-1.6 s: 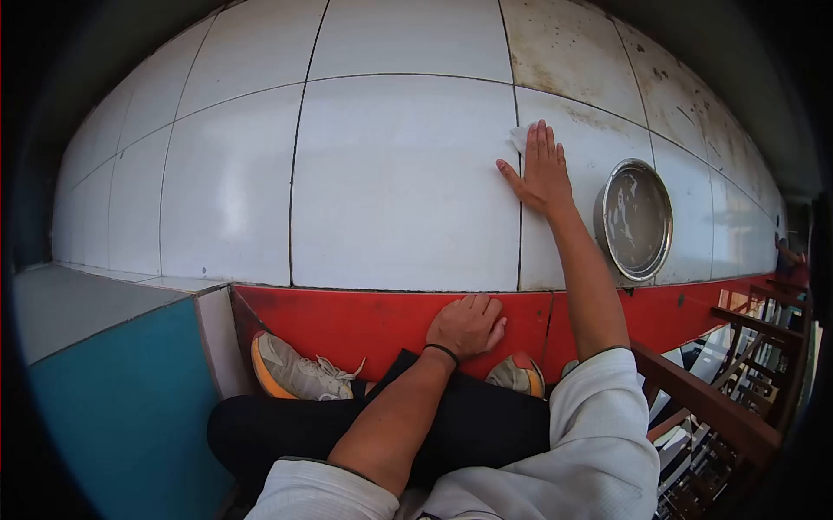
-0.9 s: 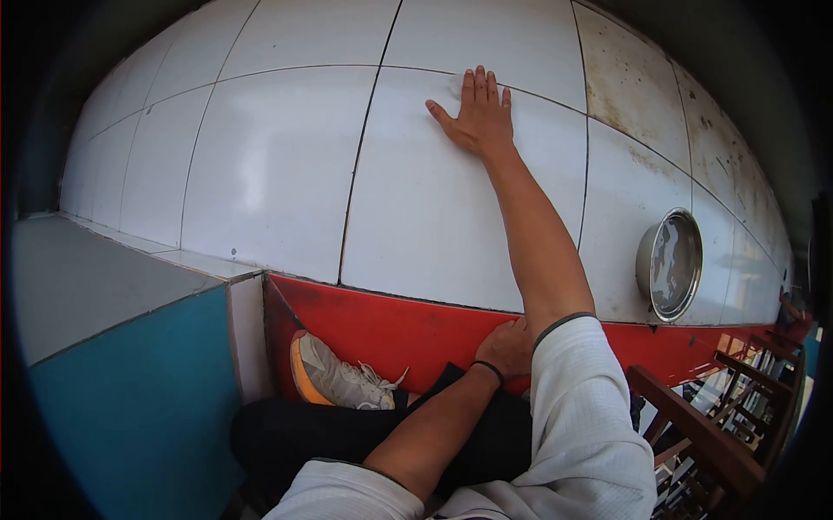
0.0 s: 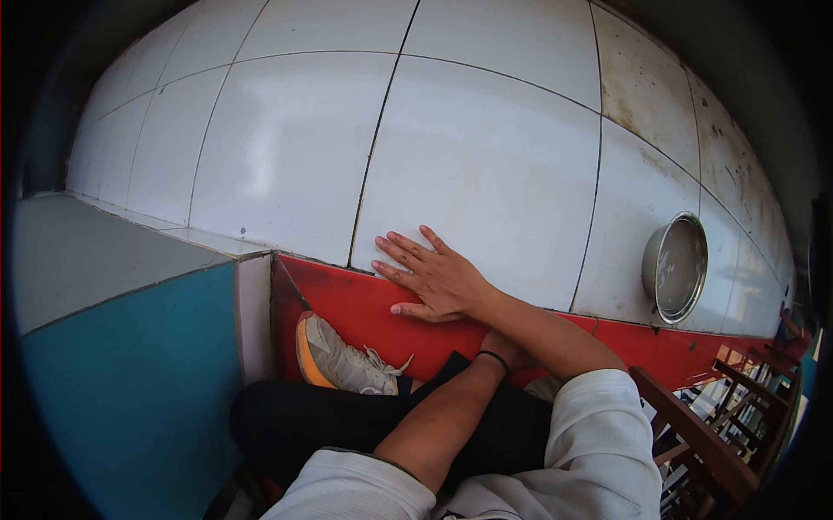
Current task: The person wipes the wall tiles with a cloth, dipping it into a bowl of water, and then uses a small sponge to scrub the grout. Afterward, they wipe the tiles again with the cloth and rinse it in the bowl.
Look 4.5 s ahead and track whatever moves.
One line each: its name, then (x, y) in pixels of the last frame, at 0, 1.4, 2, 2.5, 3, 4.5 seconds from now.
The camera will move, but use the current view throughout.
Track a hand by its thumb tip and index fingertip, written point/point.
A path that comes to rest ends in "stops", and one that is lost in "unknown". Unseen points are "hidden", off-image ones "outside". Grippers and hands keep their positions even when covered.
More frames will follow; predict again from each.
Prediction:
small white cloth: hidden (469, 165) (542, 204) (602, 197) (632, 187) (679, 247)
right hand: (393, 307)/(376, 262) (453, 196)/(477, 150) (529, 241)/(543, 198) (599, 217)/(611, 192) (633, 197)/(640, 183) (678, 259)/(676, 253)

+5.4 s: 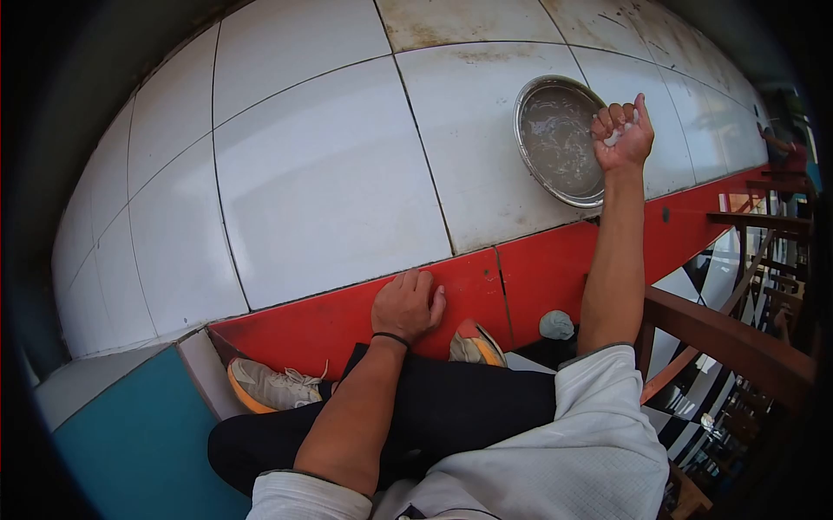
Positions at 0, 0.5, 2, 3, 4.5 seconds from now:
small white cloth: (617, 131) (597, 148) (268, 287) (384, 243) (458, 180)
left hand: (438, 289)/(426, 285) (437, 288)/(426, 286) (446, 296)/(435, 268) (443, 330)/(427, 352) (447, 312)/(426, 348)
right hand: (638, 94)/(628, 121) (595, 122)/(591, 130) (293, 322)/(271, 290) (400, 273)/(389, 227) (438, 220)/(459, 176)

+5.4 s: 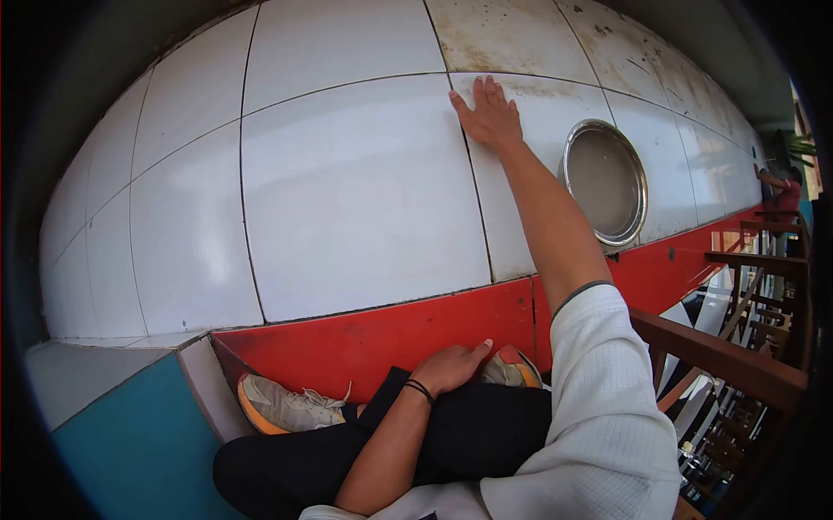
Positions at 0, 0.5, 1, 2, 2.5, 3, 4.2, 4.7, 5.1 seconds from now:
small white cloth: (453, 158) (425, 133) (492, 114) (569, 189) (565, 168) (567, 173) (623, 150) (730, 102) (619, 168)
left hand: (490, 340)/(471, 371) (491, 341)/(473, 370) (496, 343)/(480, 367) (456, 395)/(439, 394) (462, 449)/(442, 443) (469, 452)/(449, 440) (467, 457)/(447, 437) (464, 455)/(447, 441) (462, 452)/(445, 442)
right hand: (452, 97)/(482, 79) (408, 169)/(431, 126) (465, 129)/(493, 109) (596, 210)/(581, 191) (576, 197)/(578, 192) (584, 186)/(583, 184) (660, 149)/(645, 162) (737, 96)/(729, 127) (630, 169)/(622, 175)

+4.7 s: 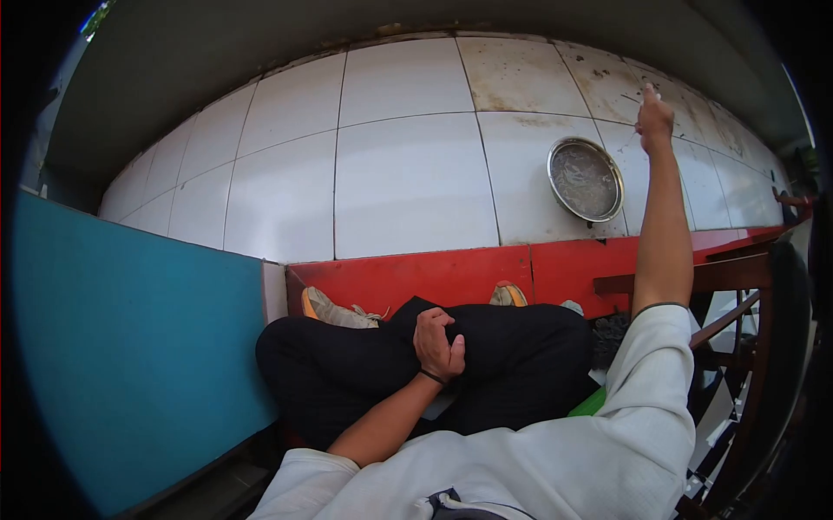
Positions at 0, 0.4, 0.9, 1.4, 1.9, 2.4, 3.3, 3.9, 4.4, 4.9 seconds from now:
small white cloth: (655, 92) (594, 168) (400, 231) (363, 250) (354, 252) stops
left hand: (461, 336)/(450, 320) (460, 333)/(448, 319) (384, 261)/(415, 261) (354, 267)/(370, 275) (375, 324)/(388, 301) (341, 341)/(361, 331) (287, 371)/(294, 369) (273, 415)/(226, 395) (332, 433)/(289, 417) (295, 344)/(268, 330)
right hand: (646, 83)/(644, 107) (586, 158)/(589, 168) (437, 235)/(417, 240) unknown

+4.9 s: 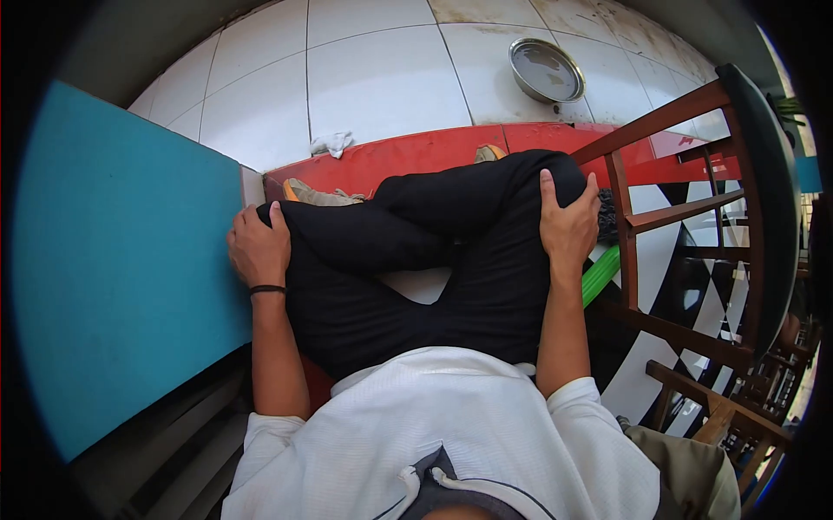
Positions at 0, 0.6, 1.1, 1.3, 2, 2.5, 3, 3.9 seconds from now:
left hand: (281, 215)/(251, 209) (327, 279)/(346, 268) (314, 262)/(346, 214) (243, 230)/(296, 179) (231, 232)/(312, 159) (225, 225)/(280, 164) (165, 136)/(197, 118) (320, 145)/(317, 145)
right hand: (540, 180)/(591, 179) (504, 241)/(480, 231) (436, 290)/(412, 276) (525, 152)/(454, 143) (554, 147)/(475, 127) (562, 148)/(480, 127) (420, 76)/(403, 91) (388, 117)/(407, 112)

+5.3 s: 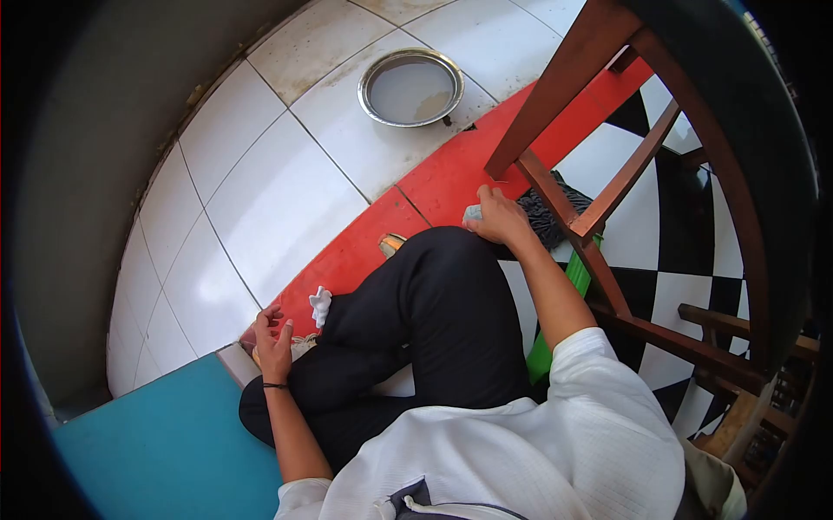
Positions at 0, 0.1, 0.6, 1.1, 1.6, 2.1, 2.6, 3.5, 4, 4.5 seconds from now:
gray-green scrub pad with soap bar: (474, 216) (473, 217) (444, 167) (418, 82) (423, 91) (394, 126) (379, 173) (362, 178) stops
left hand: (292, 324)/(279, 309) (291, 332)/(276, 316) (295, 323)/(274, 303) (298, 315)/(278, 298) (299, 315)/(282, 302) (307, 228)/(296, 216) (343, 167)/(337, 161) (337, 178)/(326, 175) (333, 176)/(322, 172) (328, 176)/(321, 169)
right hand: (466, 222)/(479, 197) (475, 228)/(486, 201) (445, 161)/(439, 159) (414, 80)/(408, 72) (417, 92)/(406, 79) (381, 126)/(374, 102) (371, 160)/(360, 144) (348, 178)/(347, 153) stops

